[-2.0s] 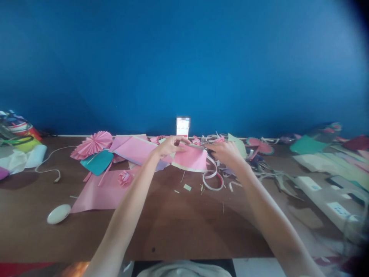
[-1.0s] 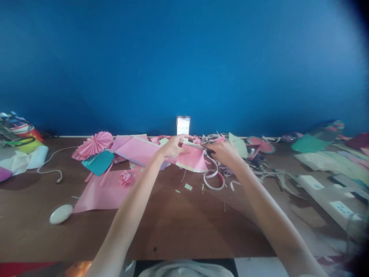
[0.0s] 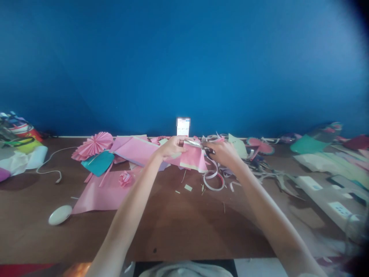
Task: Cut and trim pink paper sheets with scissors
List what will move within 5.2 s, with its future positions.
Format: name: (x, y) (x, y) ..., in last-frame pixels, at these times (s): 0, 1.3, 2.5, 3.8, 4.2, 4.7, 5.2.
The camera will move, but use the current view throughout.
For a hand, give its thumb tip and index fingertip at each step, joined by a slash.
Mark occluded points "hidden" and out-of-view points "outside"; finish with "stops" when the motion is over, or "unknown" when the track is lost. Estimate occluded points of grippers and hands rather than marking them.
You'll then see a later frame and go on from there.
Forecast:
black-handled scissors: (204, 147) (205, 146) (204, 148) (204, 149) (204, 148) (209, 137) (211, 145)
left hand: (191, 151)/(195, 141) (191, 154)/(196, 144) (191, 152)/(195, 144) (192, 155)/(196, 145) (192, 155)/(196, 146) (189, 143)/(192, 142) (184, 138)/(187, 138)
right hand: (213, 152)/(203, 144) (215, 151)/(204, 144) (213, 152)/(203, 146) (212, 152)/(204, 146) (212, 152)/(203, 146) (210, 146)/(207, 137) (207, 155)/(203, 146)

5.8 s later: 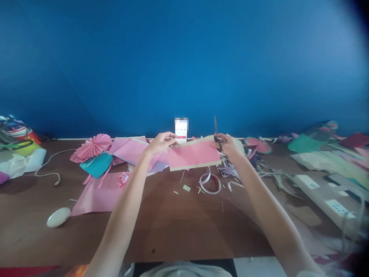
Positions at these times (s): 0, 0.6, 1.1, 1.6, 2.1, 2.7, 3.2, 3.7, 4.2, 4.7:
pink paper sheet with pale green borders: (193, 155) (191, 160) (183, 164) (181, 170) (181, 174) (180, 172) (182, 170) (178, 171) stops
black-handled scissors: (217, 135) (210, 136) (203, 145) (203, 146) (203, 146) (203, 148) (204, 150) (204, 149) (203, 151) (203, 152)
left hand: (177, 140)/(179, 138) (190, 147)/(190, 149) (189, 144)/(187, 150) (186, 146)/(189, 146) (188, 148)/(191, 149) (188, 151)/(192, 151) stops
right hand: (210, 143)/(212, 138) (203, 148)/(205, 140) (210, 151)/(200, 143) (214, 150)/(201, 141) (215, 150)/(200, 141) (218, 148)/(203, 142) (218, 149)/(202, 145) (218, 149)/(204, 146) (216, 152)/(202, 148) (213, 154)/(200, 148)

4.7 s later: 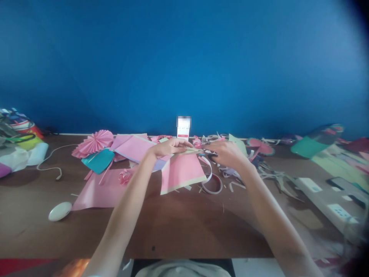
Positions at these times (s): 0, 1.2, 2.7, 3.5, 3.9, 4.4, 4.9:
pink paper sheet with pale green borders: (182, 171) (178, 170) (188, 164) (179, 169) (180, 172) stops
black-handled scissors: (205, 152) (205, 152) (212, 138) (201, 153) stops
right hand: (216, 154)/(203, 147) (218, 152)/(204, 149) (205, 150)/(207, 144) (213, 156)/(199, 151) stops

